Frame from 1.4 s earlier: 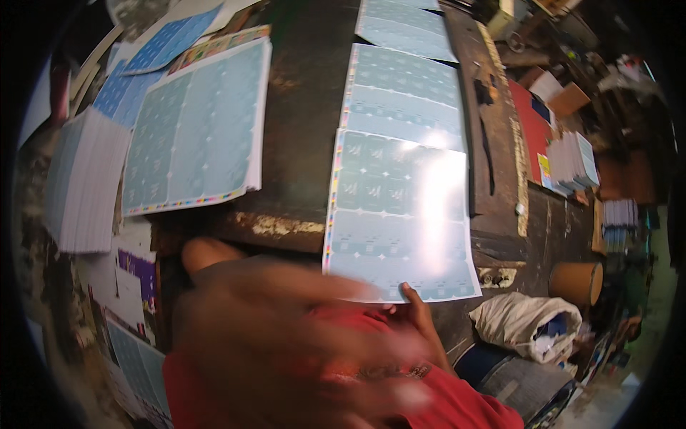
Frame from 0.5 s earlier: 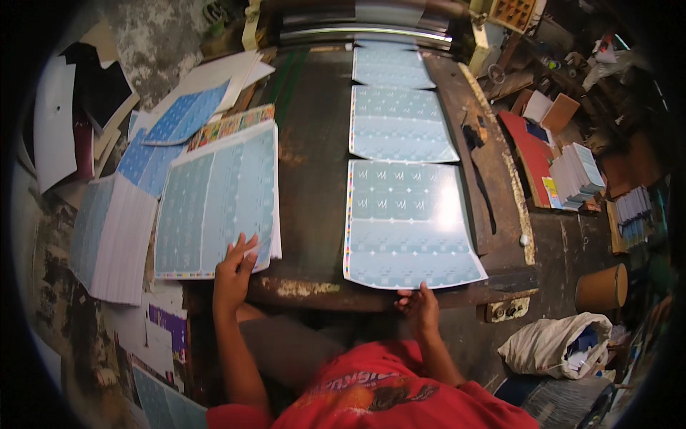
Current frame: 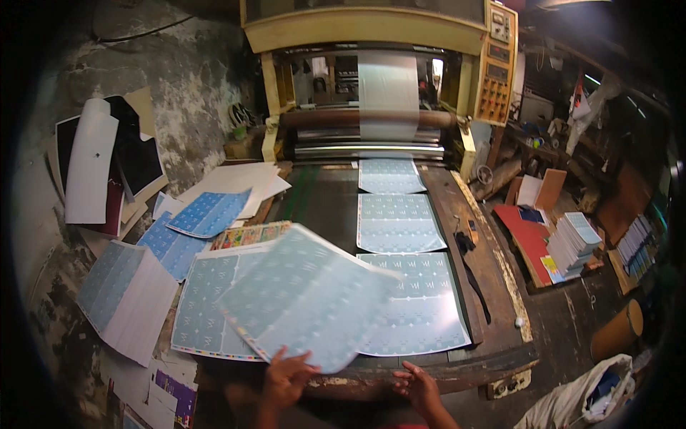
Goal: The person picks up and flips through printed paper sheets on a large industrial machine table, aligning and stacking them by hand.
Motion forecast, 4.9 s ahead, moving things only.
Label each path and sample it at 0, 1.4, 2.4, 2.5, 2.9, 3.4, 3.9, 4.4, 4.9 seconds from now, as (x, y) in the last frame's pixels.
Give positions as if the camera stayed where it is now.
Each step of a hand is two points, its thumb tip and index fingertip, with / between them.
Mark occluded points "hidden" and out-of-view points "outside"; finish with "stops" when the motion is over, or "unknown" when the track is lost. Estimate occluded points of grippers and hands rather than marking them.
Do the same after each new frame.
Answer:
light blue printed sheet: (305, 300) (413, 245) (408, 160) stops
light blue printed sheet: (209, 306) (209, 306) (408, 257) (409, 268) (412, 277) (360, 270) (305, 288) stops
light blue printed sheet: hidden hidden (222, 195) (222, 195) (212, 200) (197, 326) (201, 381) (218, 308) (389, 266)
left hand: (311, 371)/(314, 370) (273, 258)/(272, 248) (302, 276)/(293, 252) (282, 267)/(271, 244) (258, 257)/(255, 243) (227, 359)/(228, 352) (220, 415)/(221, 410) (239, 365)/(251, 360) (266, 278)/(254, 260)
right hand: (416, 370)/(406, 363) (432, 298)/(415, 304) (422, 314)/(411, 316) (419, 327)/(409, 331) (421, 339)/(406, 340) (397, 319)/(384, 326) (357, 344)/(359, 324) (344, 326)/(333, 318) (397, 325)/(389, 328)

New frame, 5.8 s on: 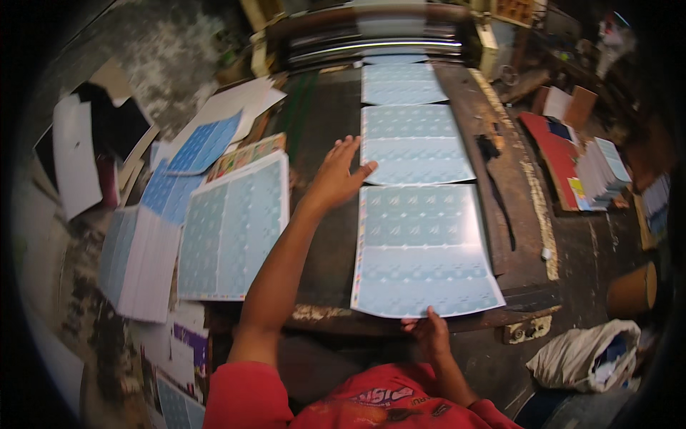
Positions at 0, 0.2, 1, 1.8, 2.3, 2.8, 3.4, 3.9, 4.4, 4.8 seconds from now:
light blue printed sheet: (413, 143) (498, 96) (498, 96) (498, 96) (498, 96) (498, 96) hidden hidden hidden hidden
light blue printed sheet: (420, 249) (451, 232) (482, 79) stops
light blue printed sheet: (230, 231) (230, 231) (361, 181) (479, 274) (489, 190) stops
light blue printed sheet: hidden hidden hidden (310, 177) (349, 187) (462, 266) (481, 257) (462, 254) (499, 142) (499, 142)
light blue printed sheet: hidden hidden hidden hidden hidden (314, 169) (323, 170) (302, 169) (287, 169) (296, 162)
left hand: (372, 175)/(351, 145) (342, 245)/(321, 192) (356, 237)/(366, 235) (322, 245)/(316, 222) (353, 257)/(355, 257) (363, 249)/(348, 216) (339, 219)/(326, 200) (340, 220)/(334, 210) (336, 218)/(338, 212) (324, 213)/(329, 210)
right hand: (431, 310)/(415, 313) (458, 299)/(447, 295) (440, 391)/(452, 341) (458, 331)/(440, 331) (484, 307)/(471, 298) (466, 333)/(459, 333) (456, 364)/(442, 370) (479, 324)/(463, 324) (490, 313)/(482, 308) (376, 116)/(364, 124)

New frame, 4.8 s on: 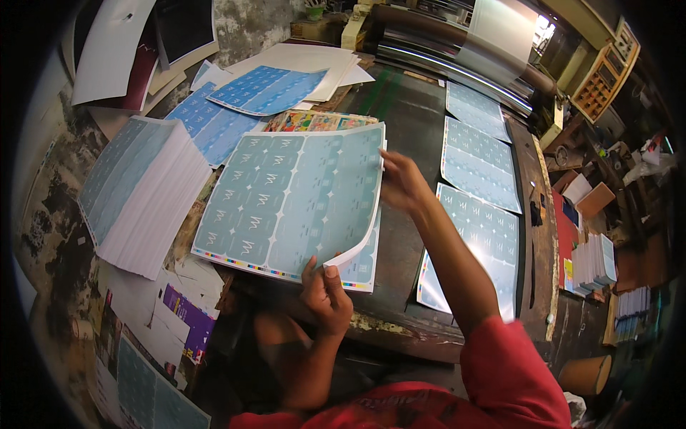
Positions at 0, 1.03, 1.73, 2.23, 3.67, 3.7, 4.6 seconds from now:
light blue printed sheet: (292, 202) (298, 209) (474, 295) (481, 251) (510, 123) stops
light blue printed sheet: hidden hidden (301, 211) (307, 215) (491, 290) (492, 289) (540, 229)
light blue printed sheet: hidden hidden hidden hidden (300, 210) (299, 209) (447, 286)
left hand: (331, 268)/(331, 260) (306, 256)/(319, 259) (356, 290)/(350, 268) (326, 271)/(330, 266) (346, 287)/(343, 272) (344, 286)/(342, 272) (414, 353)/(408, 335)
right hand: (382, 151)/(363, 157) (485, 231)/(488, 223) (445, 340)/(430, 342) (472, 287)/(448, 291) (461, 331)/(439, 335) (462, 328)/(440, 331) (451, 338)/(438, 335)

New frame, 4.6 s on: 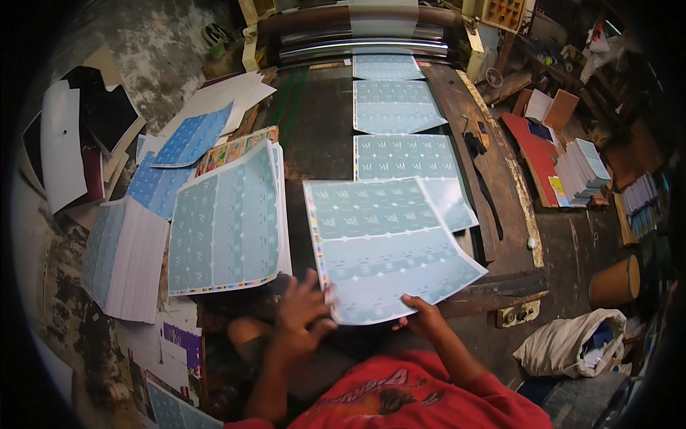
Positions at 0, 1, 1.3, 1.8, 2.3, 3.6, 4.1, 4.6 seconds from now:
light blue printed sheet: (386, 247) (415, 241) (414, 225) (414, 225) (406, 167) (408, 108) stops
light blue printed sheet: (223, 225) (229, 222) (226, 215) (379, 258) (416, 284) (386, 107) stops
light blue printed sheet: hidden hidden hidden (224, 225) (224, 225) (239, 216) (397, 256) (417, 281)
left hand: (334, 318)/(329, 303) (252, 268)/(246, 255) (205, 268)/(217, 258) (341, 336)/(342, 328) (357, 192)/(343, 191) (245, 276)/(256, 269) (336, 324)/(331, 296) (285, 279)/(271, 251)
right hand: (406, 296)/(396, 298) (428, 304)/(414, 302) (432, 300)/(436, 290) (411, 307)/(402, 302) (421, 348)/(411, 348) (417, 289)/(416, 276) (409, 309)/(399, 313) (419, 346)/(405, 348)

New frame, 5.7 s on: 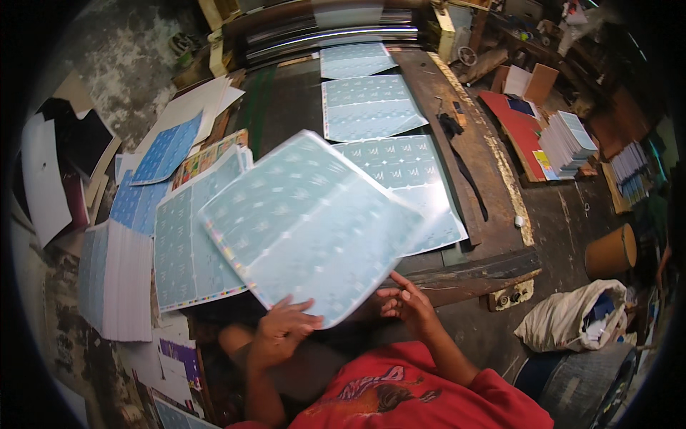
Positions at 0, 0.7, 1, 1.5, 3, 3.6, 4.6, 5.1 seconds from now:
light blue printed sheet: (311, 231) (389, 277) (344, 286) (331, 56) stops
light blue printed sheet: (193, 247) (193, 247) (193, 247) (234, 265) (226, 226) (409, 251) (341, 68) (341, 68)
light blue printed sheet: hidden hidden hidden hidden hidden (201, 233) (246, 218) (385, 246)
left hand: (311, 327)/(317, 324) (267, 288)/(247, 261) (242, 274)/(244, 257) (247, 264)/(232, 246) (258, 288)/(262, 280) (274, 288)/(240, 251) (260, 283)/(273, 281) (284, 288)/(252, 253)
right hand: (404, 290)/(392, 279) (416, 341)/(404, 343) (427, 320)/(410, 327) (434, 279)/(415, 281) (355, 197)/(357, 192) (389, 300)/(376, 308) (394, 242)/(381, 243) (397, 304)/(388, 309)

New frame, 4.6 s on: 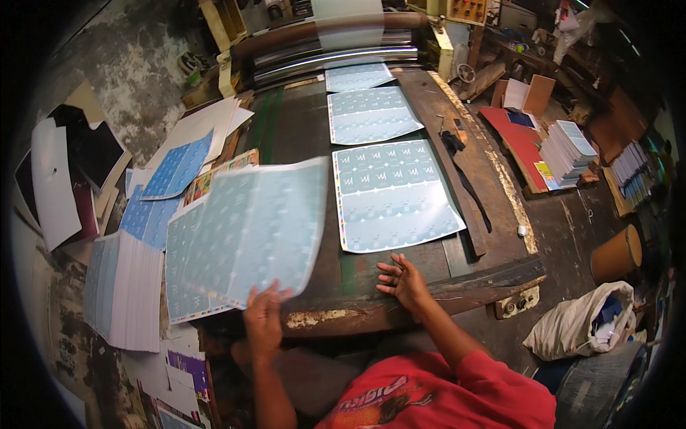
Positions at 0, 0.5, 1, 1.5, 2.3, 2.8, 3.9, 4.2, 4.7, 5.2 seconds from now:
light blue printed sheet: (263, 231) (394, 260) (402, 252) (398, 215) (383, 164) stops
light blue printed sheet: hidden (210, 249) (211, 249) (211, 250) (393, 262) (408, 267) (406, 193) (406, 193) (384, 162) (381, 146)
light blue printed sheet: hidden hidden hidden hidden (215, 247) (215, 247) (316, 239) (381, 265) (407, 279) (407, 250)
left hand: (275, 294)/(286, 293) (297, 300)/(266, 266) (262, 287)/(262, 277) (262, 284)/(263, 278) (304, 301)/(270, 260) (264, 285)/(264, 274) (323, 326)/(325, 326) (303, 306)/(268, 261) (343, 180)/(318, 183) (358, 160)/(337, 163)
right hand: (402, 256)/(389, 258) (406, 316)/(397, 321) (421, 303)/(402, 314) (411, 265)/(394, 273) (411, 313)/(402, 316) (421, 322)/(407, 328) (400, 294)/(386, 292) (409, 315)/(399, 317) (422, 338)/(408, 347) (414, 310)/(400, 315)

